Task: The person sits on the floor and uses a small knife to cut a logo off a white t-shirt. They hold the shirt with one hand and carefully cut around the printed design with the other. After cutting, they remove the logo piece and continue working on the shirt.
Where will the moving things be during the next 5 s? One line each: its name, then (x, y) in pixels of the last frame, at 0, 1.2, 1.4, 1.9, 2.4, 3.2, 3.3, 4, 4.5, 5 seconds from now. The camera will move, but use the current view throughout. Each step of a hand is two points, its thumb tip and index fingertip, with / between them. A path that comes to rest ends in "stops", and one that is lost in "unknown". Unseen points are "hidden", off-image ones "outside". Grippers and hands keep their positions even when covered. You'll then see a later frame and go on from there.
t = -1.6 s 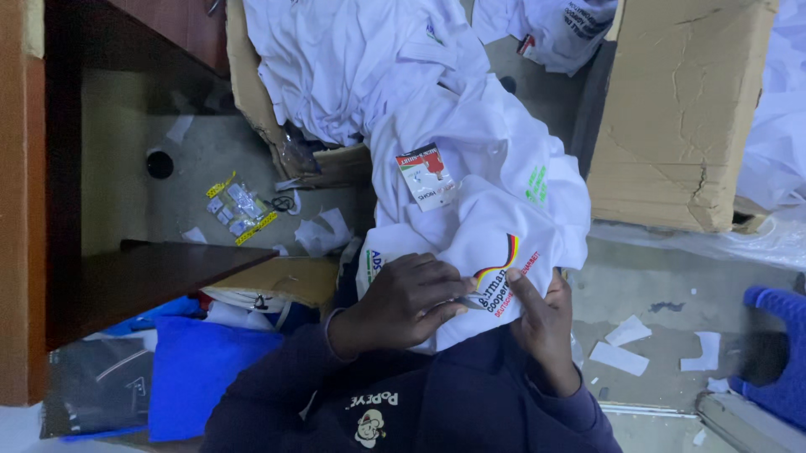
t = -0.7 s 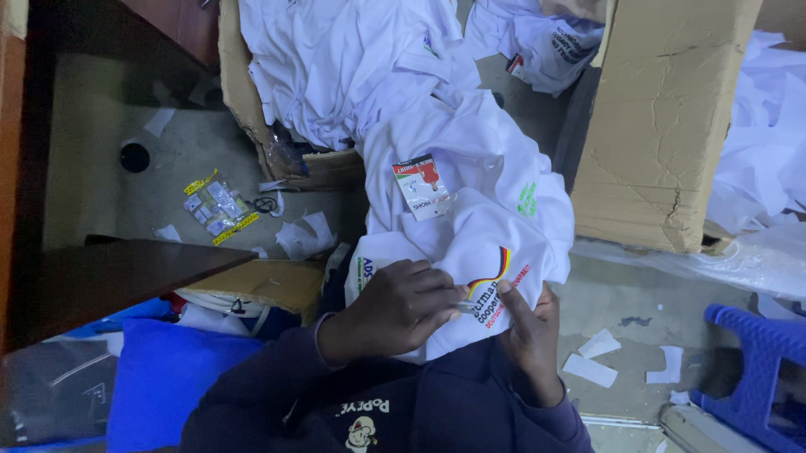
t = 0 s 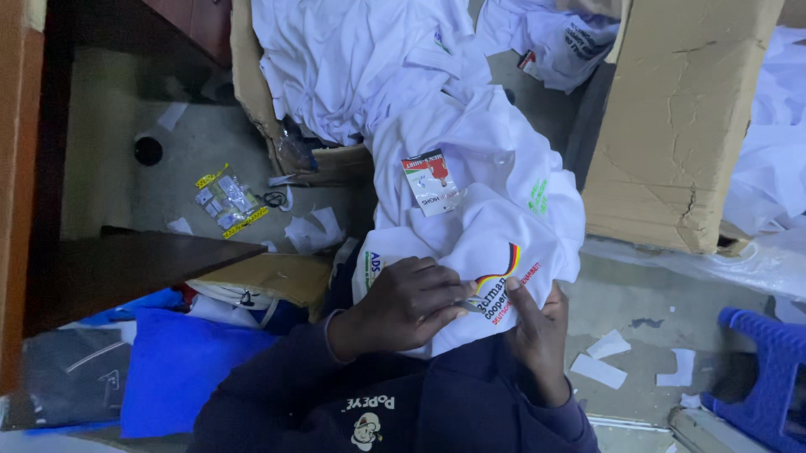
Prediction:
right hand: (510, 280)/(504, 279) (509, 282)/(503, 272) (511, 282)/(506, 276) (513, 282)/(509, 282) (512, 283)/(511, 278) (514, 282)/(508, 281) (515, 282)/(512, 283) (501, 293)/(505, 283) stops

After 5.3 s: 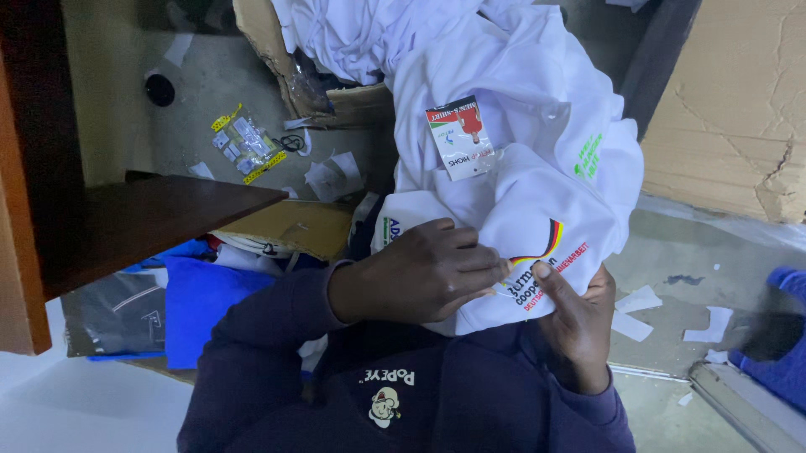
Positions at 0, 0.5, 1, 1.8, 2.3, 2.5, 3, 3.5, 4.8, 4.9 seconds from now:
left hand: (490, 288)/(504, 277) (495, 286)/(505, 273) (492, 284)/(505, 260) (494, 286)/(505, 262) (503, 284)/(511, 265) (505, 280)/(510, 263) (510, 286)/(517, 260) stops
right hand: (530, 264)/(544, 249) (531, 261)/(546, 245) (553, 267)/(551, 242) (565, 260)/(553, 239) (563, 260)/(556, 235) (563, 260)/(554, 238) (553, 268)/(558, 257) (552, 269)/(557, 262) (563, 270)/(559, 250) (560, 269)/(553, 252)

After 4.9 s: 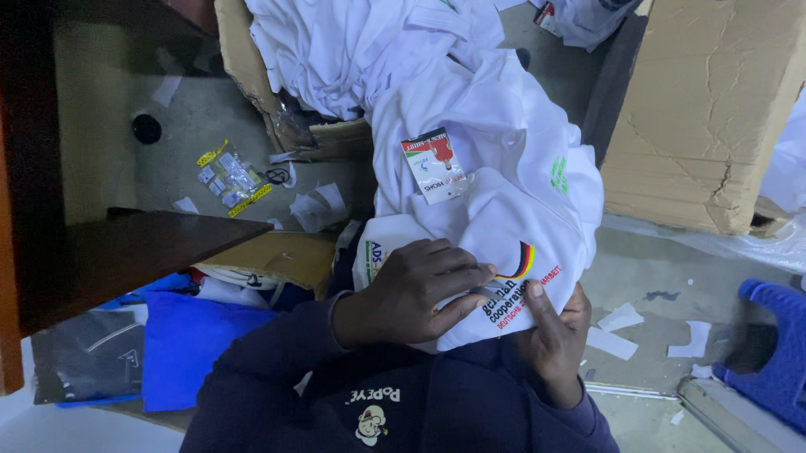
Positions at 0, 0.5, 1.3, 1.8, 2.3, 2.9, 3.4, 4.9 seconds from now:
pink thread snips: (476, 292) (477, 292) (482, 294) (482, 298) (483, 298) (494, 298) (489, 363) (469, 335)
left hand: (486, 298)/(493, 275) (485, 301)/(494, 279) (492, 304)/(496, 279) (496, 303)/(498, 286) (496, 303)/(499, 284) (502, 304)/(503, 286) (509, 388)/(524, 388) (492, 346)/(508, 333)
right hand: (530, 283)/(524, 269) (530, 286)/(528, 268) (551, 288)/(542, 266) (546, 285)/(530, 267) (544, 284)/(536, 261) (544, 280)/(530, 262) (565, 241)/(537, 239) (515, 267)/(571, 233)

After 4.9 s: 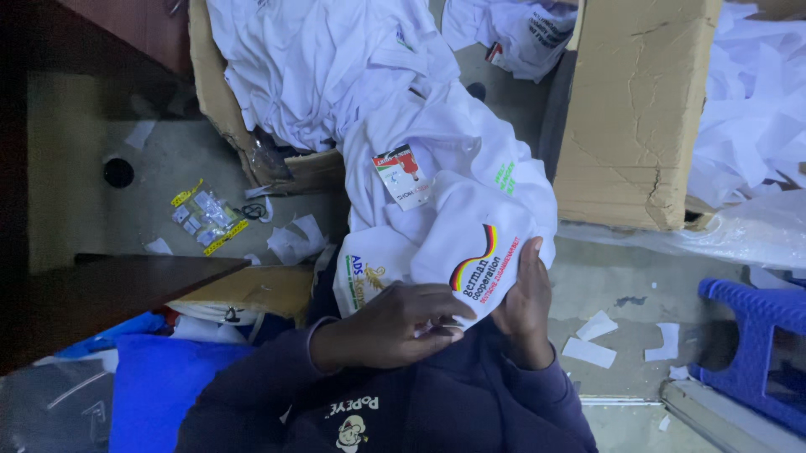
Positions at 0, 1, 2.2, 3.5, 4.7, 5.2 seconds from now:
pink thread snips: (438, 326) (454, 312) (440, 295) (438, 302) (420, 291) (434, 305)
left hand: (460, 334)/(473, 320) (446, 318)/(464, 294) (441, 299)/(461, 279) (442, 311)/(441, 297) (442, 289)/(444, 290) (449, 308)/(455, 286)
right hand: (481, 269)/(527, 234) (484, 263)/(479, 248) (490, 265)/(504, 245) (463, 276)/(481, 255) (472, 267)/(485, 256) (474, 262)/(492, 254)

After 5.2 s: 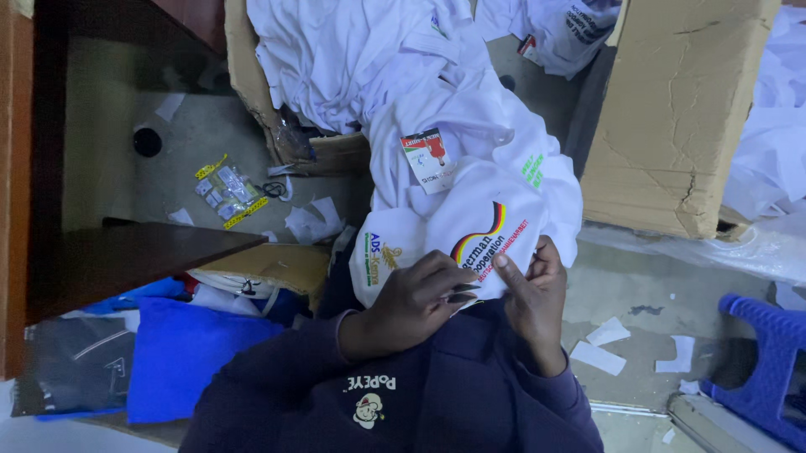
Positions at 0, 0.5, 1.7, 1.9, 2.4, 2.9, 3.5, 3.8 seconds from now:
pink thread snips: (456, 293) (438, 345) (301, 157) (303, 173) (367, 197) (415, 215) (408, 218) hidden
left hand: (471, 298)/(479, 276) (446, 377)/(492, 394) (327, 150)/(345, 156) (327, 163)/(344, 173) (464, 229)/(493, 222) (431, 225)/(441, 201) (420, 222)/(428, 214) (384, 203)/(395, 189)
right hand: (498, 254)/(516, 248) (509, 263)/(506, 238) (443, 289)/(419, 275) (442, 304)/(426, 294) (504, 267)/(488, 254) (550, 255)/(545, 251) (449, 275)/(473, 253) (582, 213)/(591, 234)

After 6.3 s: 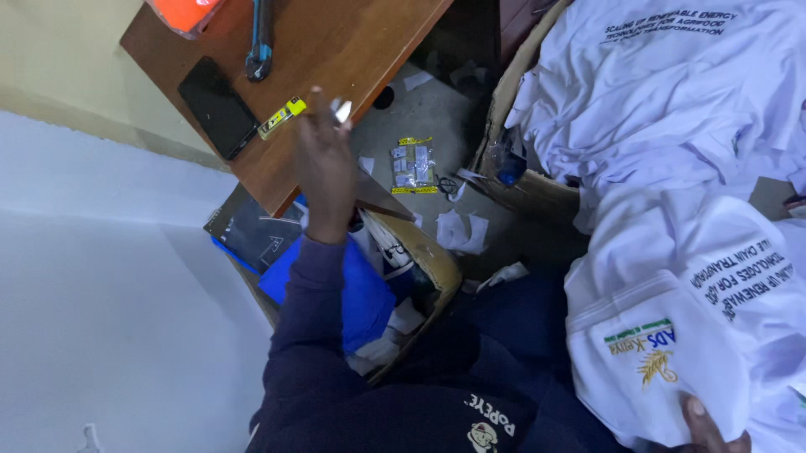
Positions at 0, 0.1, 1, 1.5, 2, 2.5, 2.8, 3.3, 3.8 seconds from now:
white t-shirt with logos: hidden (687, 324) (708, 338) (720, 340) (725, 331) stops
pink thread snips: (338, 116) (316, 112) (301, 133) stops
yellow lighter: (281, 118) (275, 118) (563, 336) (617, 353) (622, 349) (622, 348) (632, 348) hidden hidden
left hand: (345, 123)/(315, 85) (325, 120)/(302, 88) (575, 357)/(577, 354) (646, 335)/(612, 366) (641, 333)/(622, 361) (628, 335)/(624, 348) (644, 327)/(621, 361) (675, 317)/(644, 346) (676, 360)/(637, 366)

